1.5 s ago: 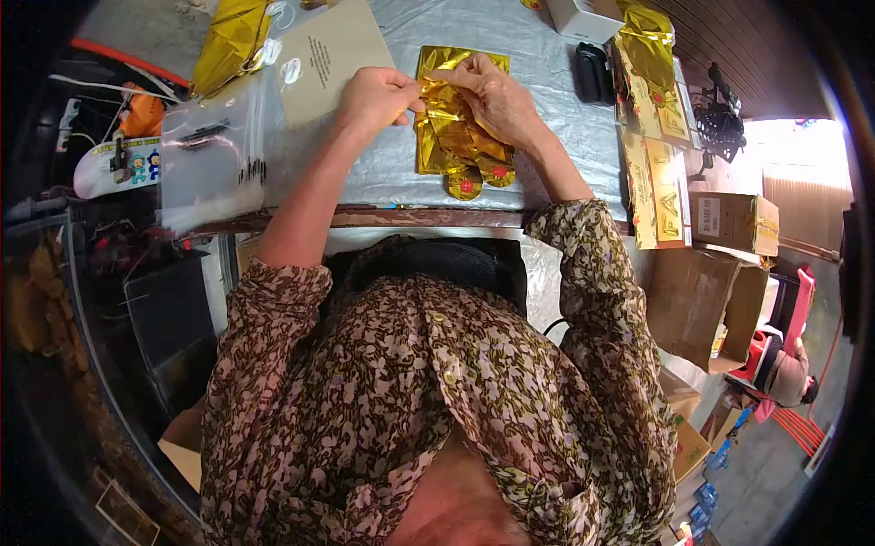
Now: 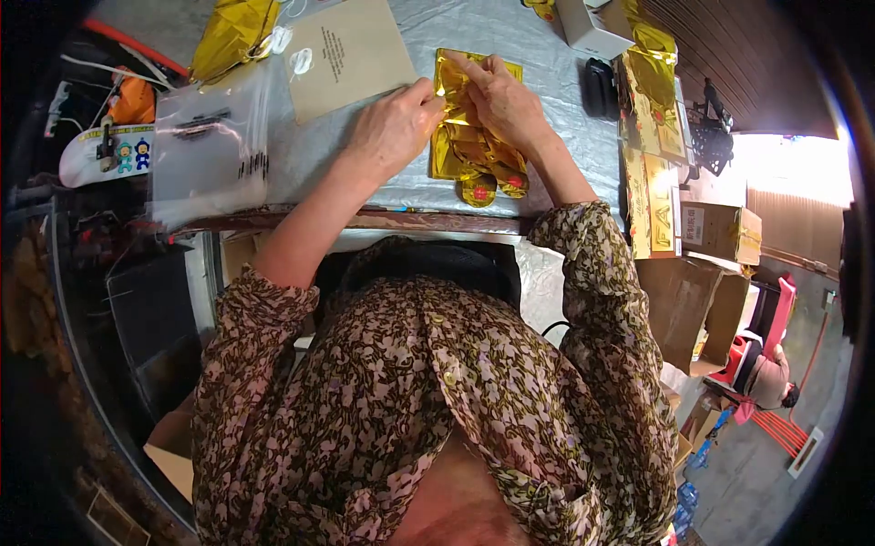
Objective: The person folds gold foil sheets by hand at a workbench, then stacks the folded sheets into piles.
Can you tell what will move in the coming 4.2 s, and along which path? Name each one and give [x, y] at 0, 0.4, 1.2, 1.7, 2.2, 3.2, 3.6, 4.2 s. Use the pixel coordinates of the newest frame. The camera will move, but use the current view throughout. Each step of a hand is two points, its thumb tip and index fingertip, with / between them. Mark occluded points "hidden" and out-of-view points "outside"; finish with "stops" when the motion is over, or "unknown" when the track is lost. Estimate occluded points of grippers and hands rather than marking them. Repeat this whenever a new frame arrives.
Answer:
right hand: [471, 88]/[451, 60] [457, 106]/[434, 76] [458, 107]/[441, 81] [474, 117]/[441, 95] [478, 130]/[442, 110] [562, 137]/[549, 121] [533, 153]/[518, 139] [533, 157]/[515, 139]

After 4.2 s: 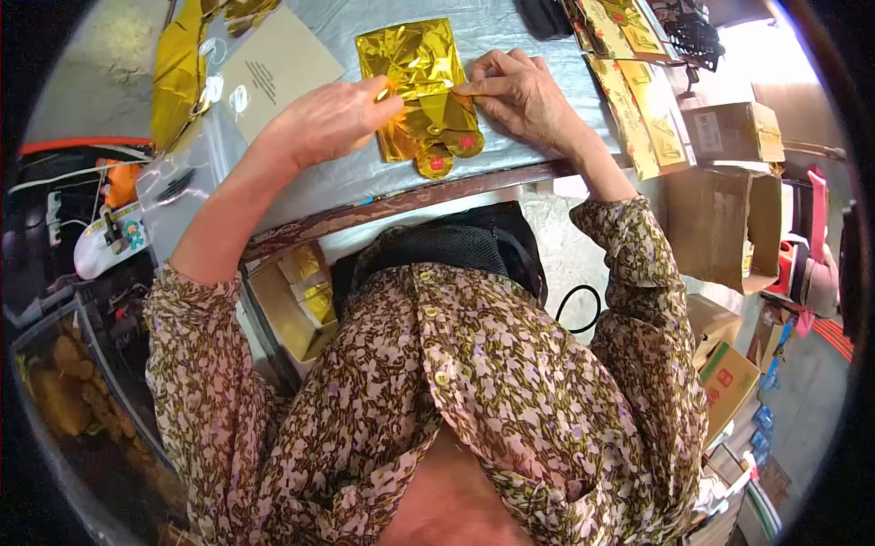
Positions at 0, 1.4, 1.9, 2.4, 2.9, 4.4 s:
gold foil sheet: [417, 93] [405, 68] [407, 63] stops
left hand: [361, 122]/[377, 111] [369, 109]/[357, 106] [373, 100]/[356, 108] [375, 101]/[362, 107] [372, 100]/[354, 101] [439, 85]/[432, 60]
right hand: [487, 103]/[460, 91] [460, 100]/[460, 87] [452, 93]/[469, 87] [452, 85]/[472, 85] [454, 86]/[468, 85] [450, 67]/[458, 82]

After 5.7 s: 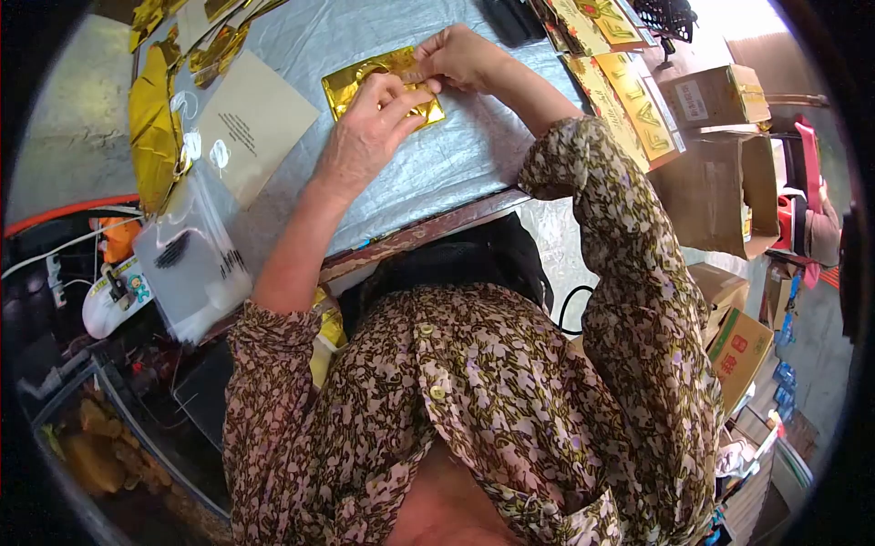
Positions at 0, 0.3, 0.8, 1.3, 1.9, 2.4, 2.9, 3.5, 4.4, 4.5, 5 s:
gold foil sheet: [383, 91] [383, 90] [373, 97] [379, 97] [368, 96] [371, 104] [352, 87] [374, 105] [435, 53] [402, 79] [377, 95]
beige card in clear plastic sleeve: [252, 127] [252, 127] [252, 127] [252, 127] [252, 127] [252, 127] [252, 127] [252, 127] [289, 158] [288, 159] [291, 165]
left hand: [420, 126]/[421, 98] [419, 123]/[425, 100] [416, 118]/[399, 84] [369, 99]/[376, 72] [380, 152]/[378, 142] [367, 124]/[366, 107] [313, 104]/[335, 77] [353, 122]/[357, 108] [347, 185]/[305, 172] [346, 177]/[307, 164] [317, 160]/[311, 162]
right hand: [409, 73]/[413, 78] [435, 49]/[437, 47] [432, 93]/[417, 89] [434, 120]/[398, 108] [429, 134]/[393, 111] [414, 116]/[402, 102] [406, 90]/[393, 89] [422, 106]/[430, 110] [480, 84]/[460, 83] [451, 104]/[436, 102] [416, 119]/[406, 120]

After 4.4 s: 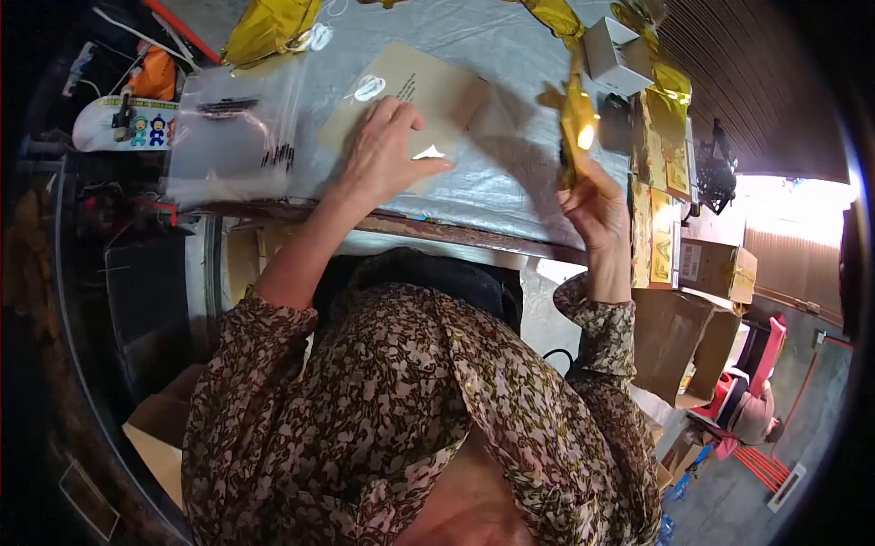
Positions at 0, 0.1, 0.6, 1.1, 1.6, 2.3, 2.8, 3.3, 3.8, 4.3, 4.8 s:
gold foil sheet: [576, 120] [540, 120] [520, 117] [506, 106] [476, 149] [442, 115] [427, 118] [407, 119] [403, 122] [392, 113] [377, 126]
beige card in clear plastic sleeve: [403, 109] [402, 109] [401, 116] [402, 116] [411, 119] [385, 116] [382, 122] [391, 123] [392, 131] stops
left hand: [439, 164]/[414, 129] [443, 157]/[420, 125] [432, 127]/[425, 126] [420, 140]/[425, 103] [403, 122]/[397, 117] [422, 125]/[418, 122] [364, 170]/[326, 83] [375, 177]/[345, 76] [357, 175]/[340, 73] stops
right hand: [591, 161]/[576, 151] [563, 161]/[549, 152] [537, 154]/[525, 149] [533, 146]/[514, 138] [508, 162]/[509, 165] [472, 123]/[475, 125] [459, 127]/[460, 133] [436, 126]/[435, 127] [436, 127]/[431, 121] [425, 115]/[423, 109] [401, 136]/[397, 128]

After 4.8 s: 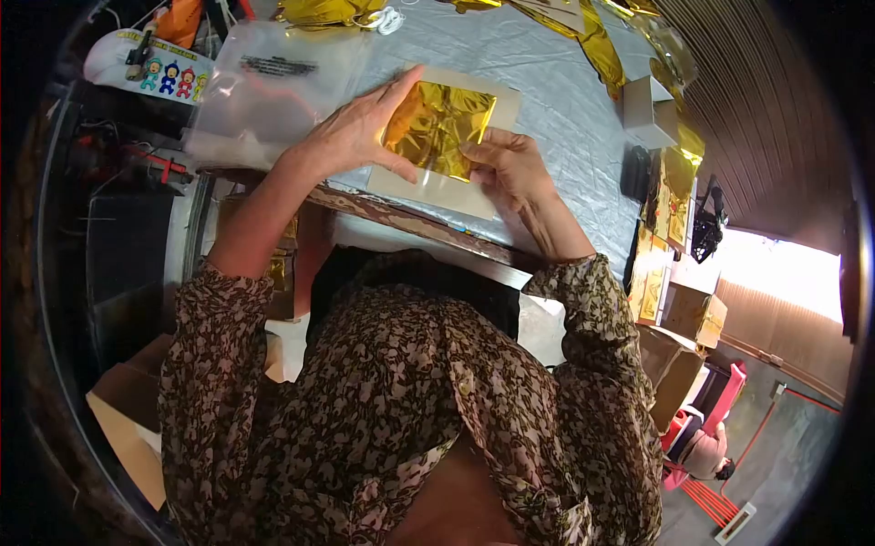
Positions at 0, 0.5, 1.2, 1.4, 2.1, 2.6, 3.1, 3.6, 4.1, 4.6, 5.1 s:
beige card in clear plastic sleeve: [443, 139] [447, 142] [449, 140] [449, 140] [450, 140] [452, 142] [452, 143] [452, 142] [456, 140] [457, 139] [468, 127]
left hand: [410, 177]/[420, 65] [402, 189]/[407, 72] [404, 187]/[408, 76] [406, 189]/[413, 84] [440, 184]/[453, 119] [436, 183]/[451, 121] [439, 181]/[455, 120] [445, 158]/[465, 109] [447, 168]/[467, 115] [450, 164]/[468, 109] [483, 154]/[483, 126]
right hand: [462, 146]/[458, 137] [464, 156]/[463, 147] [459, 150]/[456, 144] [463, 145]/[469, 148] [477, 126]/[491, 124] [466, 169]/[489, 112] [465, 194]/[481, 114] [465, 193]/[479, 114] [496, 169]/[518, 126] [497, 151]/[500, 157] [586, 159]/[601, 154]

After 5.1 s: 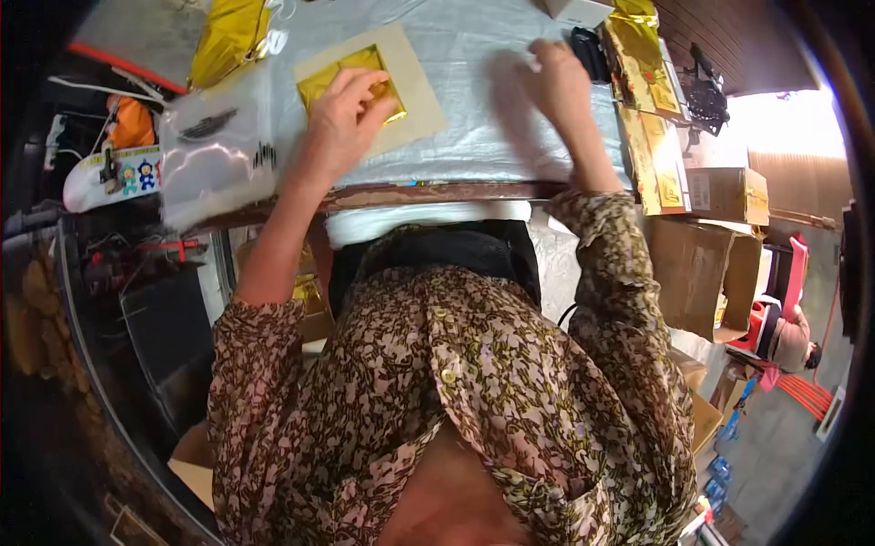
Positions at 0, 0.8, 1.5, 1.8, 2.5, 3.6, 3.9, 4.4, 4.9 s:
gold foil sheet: [350, 91] [350, 91] [351, 98] [350, 102] [346, 101] [300, 114] [250, 123] [220, 154] [215, 96]
beige card in clear plastic sleeve: [368, 90] [367, 89] [369, 94] [364, 96] [361, 95] [318, 95] [266, 100] [231, 130] [221, 76]
empty clear plastic bag: hidden hidden hidden hidden hidden hidden [320, 60] [320, 26] [374, 81]
left hand: [394, 105]/[384, 81] [403, 102]/[395, 98] [404, 105]/[396, 103] [405, 106]/[395, 103] [402, 105]/[394, 104] [276, 57]/[291, 40] [238, 66]/[250, 50] [201, 94]/[213, 80] [147, 78]/[159, 58]
right hand: [517, 62]/[532, 50] [476, 84]/[480, 81] [415, 45]/[417, 41] [400, 41]/[399, 33] [409, 34]/[405, 32] [393, 47]/[390, 26] outside/[383, 3] outside [392, 24]/[388, 30]

